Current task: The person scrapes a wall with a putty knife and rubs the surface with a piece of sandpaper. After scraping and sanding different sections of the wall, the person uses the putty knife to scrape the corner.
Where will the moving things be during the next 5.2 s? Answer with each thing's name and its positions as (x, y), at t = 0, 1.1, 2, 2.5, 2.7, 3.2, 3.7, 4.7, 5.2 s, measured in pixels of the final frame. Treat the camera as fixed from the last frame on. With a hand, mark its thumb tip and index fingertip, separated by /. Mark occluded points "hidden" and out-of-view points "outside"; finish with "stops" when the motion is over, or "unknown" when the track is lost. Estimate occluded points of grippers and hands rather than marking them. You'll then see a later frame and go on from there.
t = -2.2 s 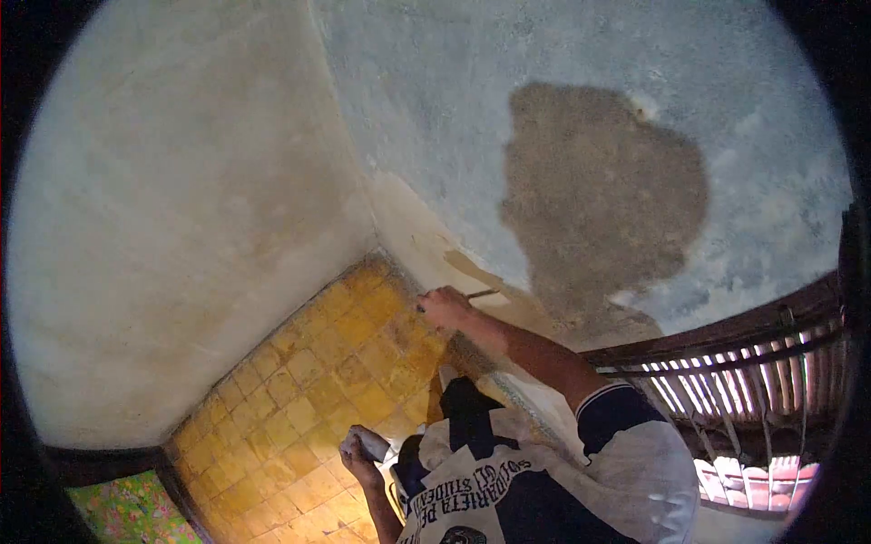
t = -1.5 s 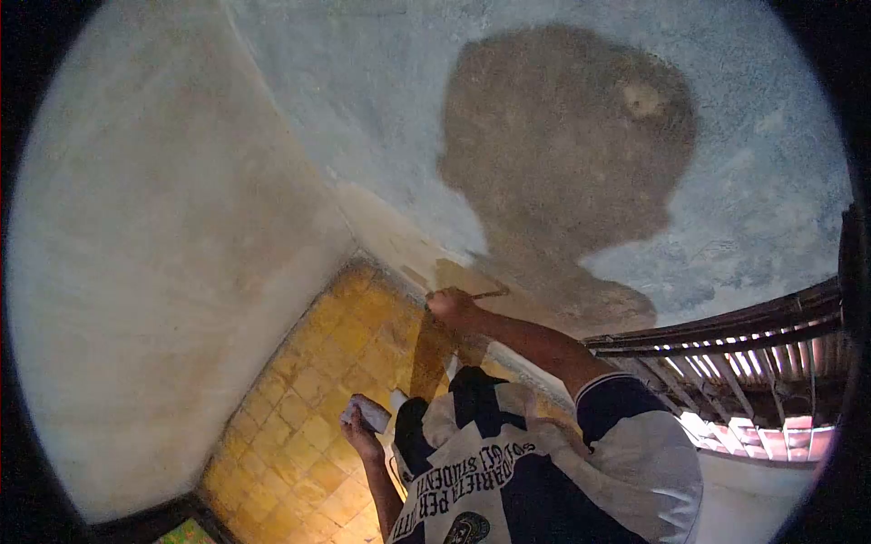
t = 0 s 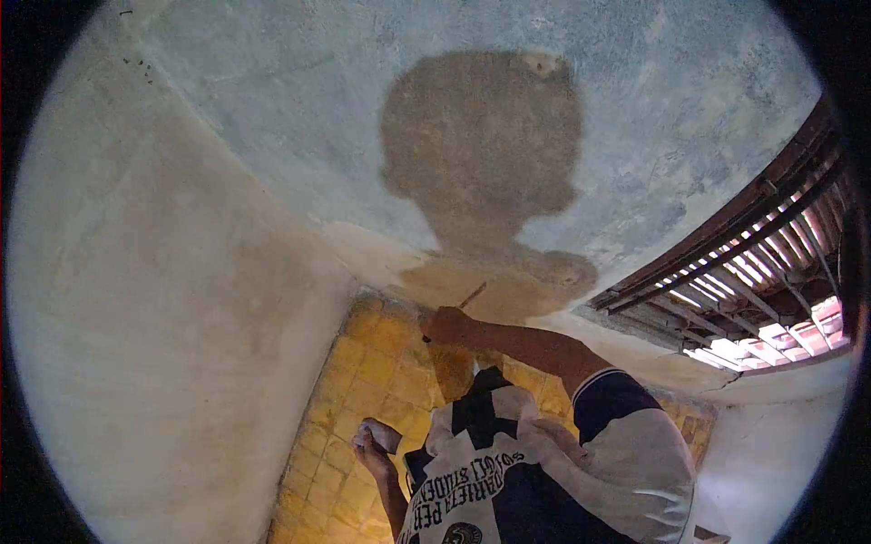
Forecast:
putty knife with dark handle: (457, 310) (474, 306) (462, 325) (476, 308) (465, 322) (472, 305) (458, 312) (458, 308) (487, 291)
right hand: (433, 333)/(436, 327) (441, 336)/(449, 329) (438, 350)/(444, 347) (442, 345)/(450, 342) (448, 337)/(457, 333) (444, 334)/(448, 330) (433, 327)/(443, 327) (429, 327)/(436, 325) (451, 304)/(456, 303)

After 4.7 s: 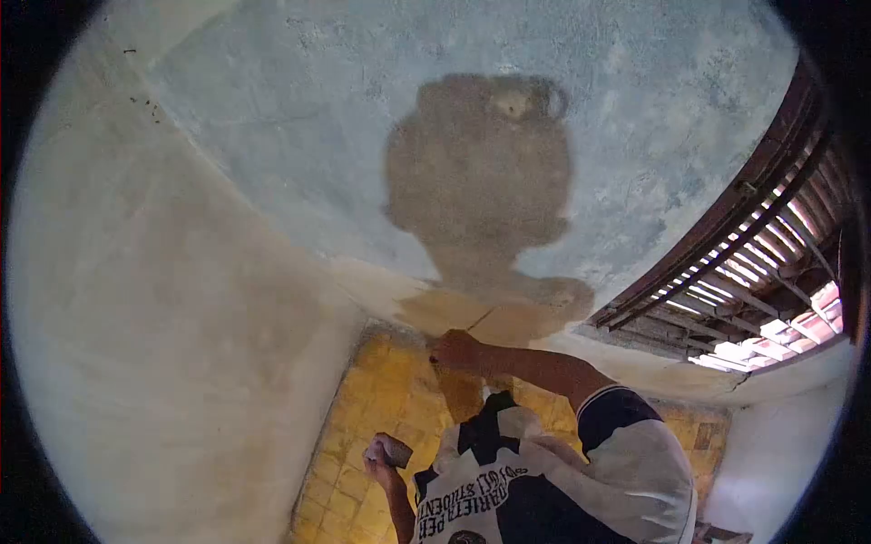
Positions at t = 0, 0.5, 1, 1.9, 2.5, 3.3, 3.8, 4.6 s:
putty knife with dark handle: (464, 333) (490, 315) (465, 334) (474, 329) (479, 327) (486, 321) (467, 331) (480, 325)
right hand: (437, 353)/(443, 350) (457, 329)/(461, 327) (441, 354)/(438, 348) (447, 354)/(452, 360) (449, 360)/(450, 355) (458, 340)/(459, 336) (447, 348)/(447, 342) (453, 343)/(452, 336)

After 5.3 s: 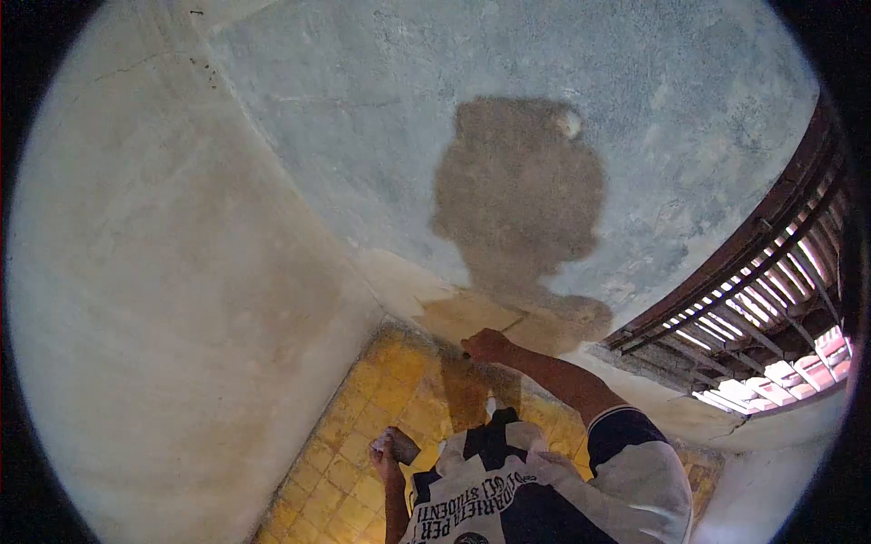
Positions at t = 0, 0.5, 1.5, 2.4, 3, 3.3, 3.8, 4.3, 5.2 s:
putty knife with dark handle: (497, 335) (479, 348) (516, 403) (512, 385) (439, 356) (452, 350) (489, 330) (511, 329) (502, 323)
folded piece of sandpaper: (400, 445) (398, 448) (371, 457) (380, 314) (376, 243) (397, 228) (420, 230) stops
left hand: (386, 440)/(381, 438) (385, 443)/(377, 437) (357, 452)/(355, 449) (383, 303)/(376, 299) (375, 253)/(368, 240) (400, 239)/(390, 226) (421, 232)/(429, 221) (415, 231)/(424, 219) (421, 235)/(427, 231)
right hand: (465, 360)/(468, 354) (458, 362)/(462, 360) (510, 409)/(518, 404) (512, 395)/(501, 399) (435, 356)/(424, 358) (447, 349)/(444, 345) (489, 331)/(478, 334) (506, 328)/(496, 331) (503, 322)/(518, 323)

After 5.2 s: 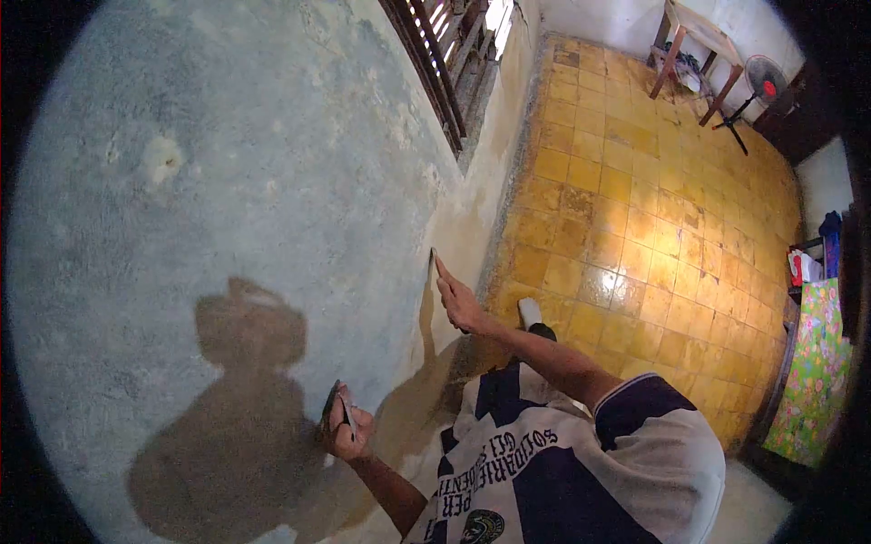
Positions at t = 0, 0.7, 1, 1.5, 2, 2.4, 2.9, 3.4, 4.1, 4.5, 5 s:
putty knife with dark handle: (445, 282) (449, 292) (453, 276) (450, 277) (447, 282) (451, 275) (442, 301) (449, 280) (454, 274) (448, 276) (442, 281)
folded piece of sandpaper: (340, 409) (339, 412) (339, 417) (340, 417) (343, 415) (344, 415) (346, 414) (343, 416) (356, 401) (355, 397) (363, 405)
left hand: (349, 405)/(343, 396) (352, 410)/(347, 414) (354, 413)/(346, 420) (357, 413)/(346, 423) (356, 414)/(346, 421) (356, 414)/(347, 399) (356, 412)/(348, 394) (353, 415)/(338, 401) (362, 403)/(350, 385) (366, 393)/(351, 377) (372, 405)/(356, 408)

